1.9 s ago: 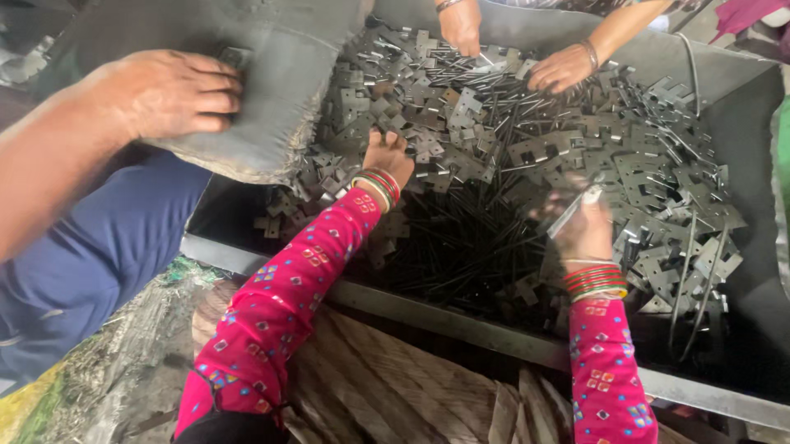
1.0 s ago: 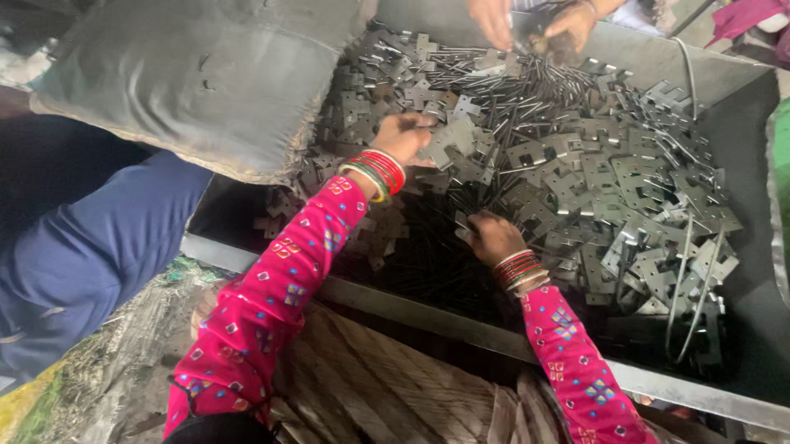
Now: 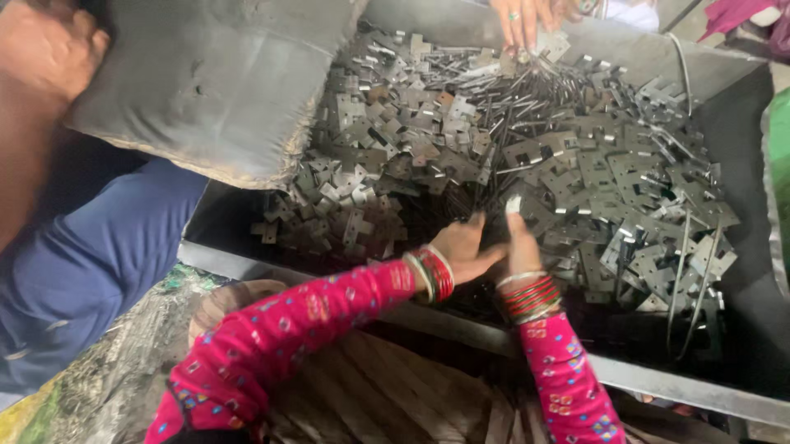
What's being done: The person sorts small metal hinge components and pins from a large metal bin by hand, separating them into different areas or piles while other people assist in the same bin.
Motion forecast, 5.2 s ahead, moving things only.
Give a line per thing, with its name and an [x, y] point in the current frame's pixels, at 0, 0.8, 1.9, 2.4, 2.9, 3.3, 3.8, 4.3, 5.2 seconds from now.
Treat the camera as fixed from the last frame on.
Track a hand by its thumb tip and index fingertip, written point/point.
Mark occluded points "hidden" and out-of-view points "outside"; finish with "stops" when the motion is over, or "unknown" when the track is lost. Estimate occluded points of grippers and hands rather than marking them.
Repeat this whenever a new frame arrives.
steel hinge leaf: [481, 224] [215, 70] [215, 70] [215, 70] [215, 70] [215, 70] hidden hidden hidden
steel hinge leaf: hidden hidden [434, 123] [426, 121] [176, 96] [182, 92] stops
steel hinge leaf: hidden hidden hidden hidden hidden hidden [443, 202] [452, 172] [324, 128]
left hand: [502, 244]/[484, 221] [371, 120]/[369, 113] [416, 137]/[430, 109] [407, 151]/[401, 145] [232, 47]/[202, 9] [420, 221]/[419, 213] [436, 182]/[441, 163] [446, 173]/[450, 152] [262, 87]/[240, 57]
right hand: [510, 214]/[494, 218] [524, 208]/[536, 195] [559, 196]/[545, 197] [499, 211]/[521, 208] [553, 202]/[569, 195] [682, 220]/[676, 210] [571, 239]/[598, 247] [613, 225]/[598, 227] [557, 281]/[548, 253]

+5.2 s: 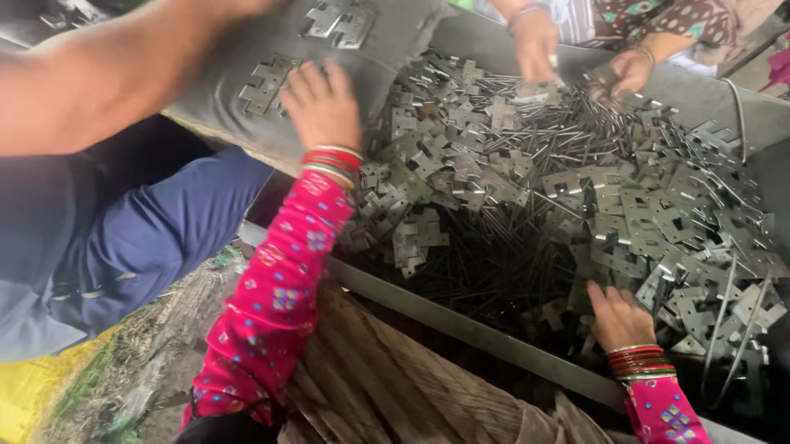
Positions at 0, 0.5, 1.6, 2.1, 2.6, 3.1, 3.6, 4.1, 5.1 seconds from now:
steel hinge leaf: [394, 131] [322, 96] [322, 96] [322, 96] hidden hidden hidden hidden hidden
steel hinge leaf: hidden hidden [496, 211] [529, 230] [458, 101] [312, 86] stops
left hand: [339, 86]/[325, 57] [448, 228]/[445, 230] [477, 208]/[489, 189] [528, 254]/[529, 238] [422, 129]/[434, 112] [421, 139]/[418, 117] [426, 259]/[426, 250] [503, 222]/[498, 217] [496, 229]/[506, 204]
right hand: [599, 315]/[593, 284] [598, 290]/[602, 281] [548, 264]/[564, 264] [598, 270]/[577, 263] [596, 290]/[592, 273] [598, 277]/[612, 258] [727, 296]/[712, 285] [532, 242]/[554, 233] [564, 300]/[587, 296]

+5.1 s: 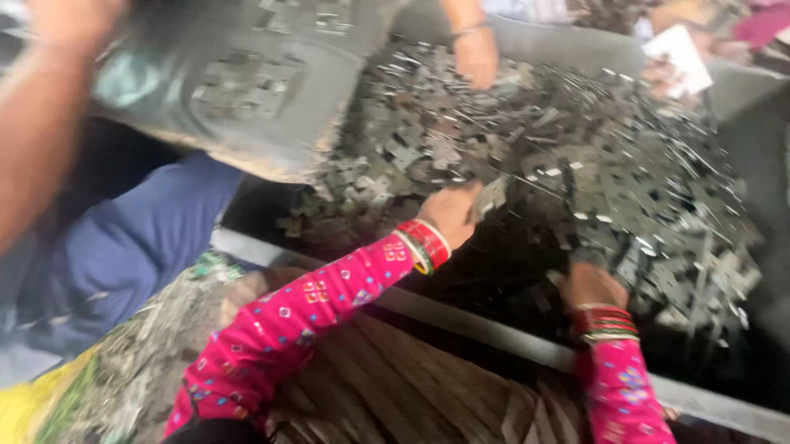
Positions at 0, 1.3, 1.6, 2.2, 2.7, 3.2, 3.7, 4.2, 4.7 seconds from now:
steel hinge leaf: [490, 197] [269, 89] [269, 89] [269, 89] hidden hidden hidden hidden hidden
steel hinge leaf: hidden hidden hidden [449, 130] [511, 244] [387, 169] [263, 93] stops
steel hinge leaf: hidden hidden hidden hidden hidden hidden [666, 282] [625, 254] [596, 234]
left hand: [473, 214]/[481, 189] [427, 197]/[427, 194] [422, 178]/[422, 169] [428, 143]/[436, 122] [499, 260]/[502, 239] [275, 78]/[271, 69] [426, 189]/[428, 187] [417, 182]/[418, 172] [457, 153]/[459, 152]
right hand: [548, 278]/[570, 272] [729, 271]/[696, 253] [652, 249]/[612, 247] [586, 248]/[590, 244] [532, 245]/[503, 249] [590, 283]/[615, 272] [696, 277]/[669, 251] [528, 242]/[553, 240] [586, 224]/[579, 222]

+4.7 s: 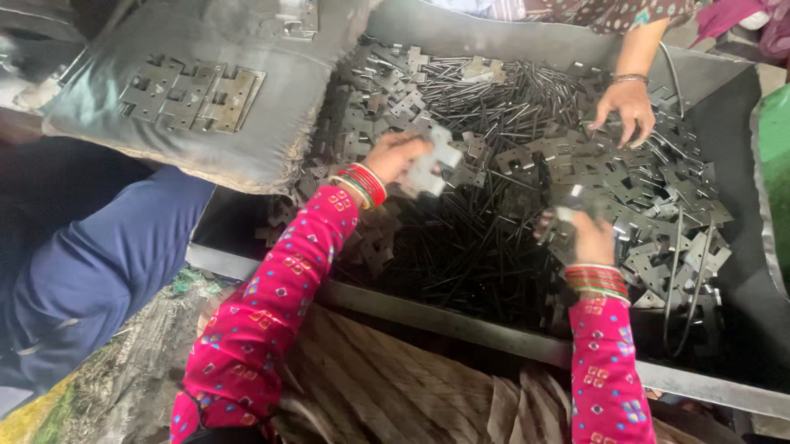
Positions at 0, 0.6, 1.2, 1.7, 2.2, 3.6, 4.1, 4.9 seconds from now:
steel hinge leaf: [430, 158] [477, 193] [458, 169] [349, 136] [229, 98] stops
steel hinge leaf: hidden hidden hidden hidden [406, 173] [492, 211] [478, 203] [484, 211]
steel hinge leaf: [570, 222] [533, 251] hidden hidden hidden hidden hidden hidden
left hand: [432, 150]/[435, 148] [465, 162]/[479, 183] [445, 185]/[442, 165] [288, 86]/[261, 53] [413, 199]/[411, 198] [502, 234]/[492, 225] [466, 213]/[469, 198] [464, 218]/[473, 206]
right hand: [561, 213]/[554, 212] [546, 223]/[533, 220] [497, 226]/[491, 219] [555, 251]/[562, 243] [658, 245]/[653, 245] [528, 222]/[507, 228] [568, 263]/[573, 257] [499, 250]/[512, 248]

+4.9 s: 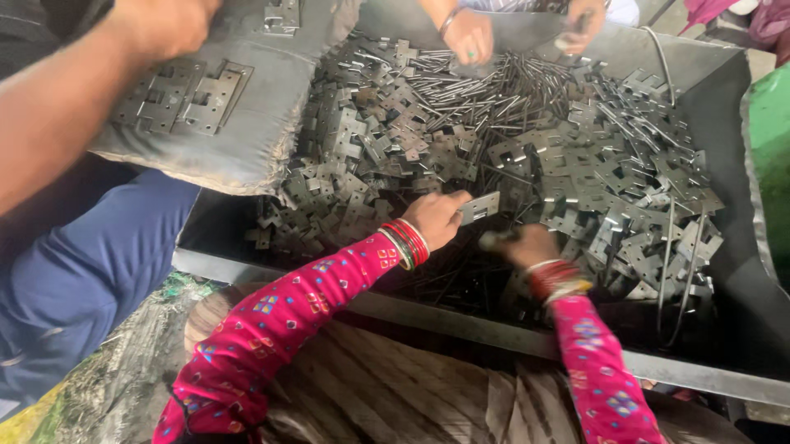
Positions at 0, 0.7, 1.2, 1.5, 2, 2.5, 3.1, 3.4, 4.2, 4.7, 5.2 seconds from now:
steel hinge leaf: [479, 207] [480, 204] [429, 148] [312, 60] [266, 87] [266, 87] [266, 87] [266, 87] hidden hidden hidden
steel hinge leaf: hidden hidden hidden hidden hidden hidden [480, 216] [484, 233] [375, 108] [251, 108] hidden
steel hinge leaf: hidden hidden hidden hidden hidden hidden hidden hidden hidden [544, 249] [622, 261]
thin steel hinge pin: hidden hidden [512, 281] [509, 280] [509, 283] [506, 276] [524, 257] [533, 247] hidden hidden hidden
left hand: [459, 214]/[468, 202] [458, 210]/[465, 198] [418, 177]/[425, 154] [298, 90]/[289, 68] [408, 180]/[410, 175] [405, 218]/[406, 213] [490, 238]/[480, 219] [472, 223]/[473, 210] [386, 131]/[387, 121] [315, 93]/[291, 66] [405, 208]/[405, 205]
right hand: [496, 246]/[509, 243] [602, 229]/[597, 224] [512, 292]/[510, 275] [502, 291]/[504, 269] [503, 292]/[502, 273] [499, 287]/[506, 270] [524, 246]/[516, 246] [517, 251]/[518, 239] [535, 265]/[545, 249] [571, 240]/[574, 234] [653, 245]/[637, 238]

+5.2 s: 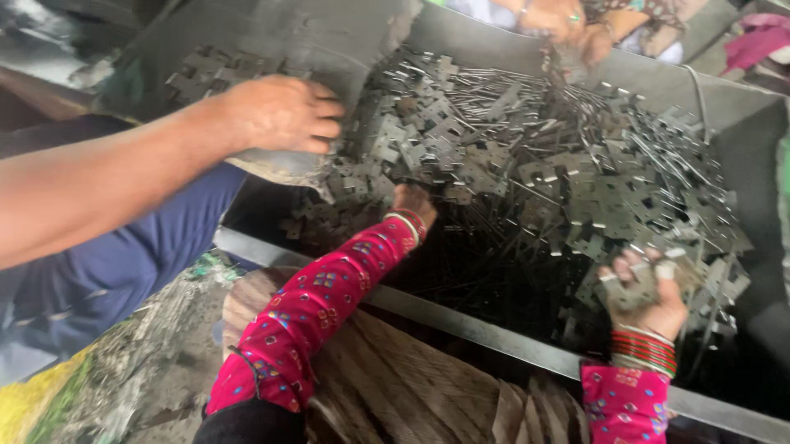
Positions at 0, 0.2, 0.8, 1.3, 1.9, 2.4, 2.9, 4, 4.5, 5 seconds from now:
steel hinge leaf: hidden hidden [465, 217] [486, 174] [397, 112] [261, 97] [261, 97] hidden hidden hidden
steel hinge leaf: hidden hidden hidden [476, 254] [476, 254] [476, 254] hidden [516, 224] [490, 213] [232, 82]
steel hinge leaf: [636, 284] [612, 255] [601, 253] [591, 250] hidden hidden hidden hidden hidden hidden
steel hinge leaf: hidden hidden hidden hidden hidden [563, 235] [645, 263] [644, 263] hidden hidden
left hand: [423, 214]/[422, 210] [423, 210]/[421, 209] [459, 231]/[461, 226] [466, 191]/[480, 166] [399, 137]/[400, 126] [383, 112]/[371, 79] [481, 260]/[486, 255] [505, 206]/[503, 218] [477, 227]/[480, 187] [261, 81]/[258, 82]
right hand: [668, 271]/[652, 262] [591, 255]/[588, 248] [514, 249]/[534, 258] [608, 227]/[594, 227] [557, 239]/[567, 240] [565, 258]/[571, 240] [652, 244]/[638, 232] [685, 244]/[663, 246] [514, 213]/[491, 217] [526, 256]/[545, 246]

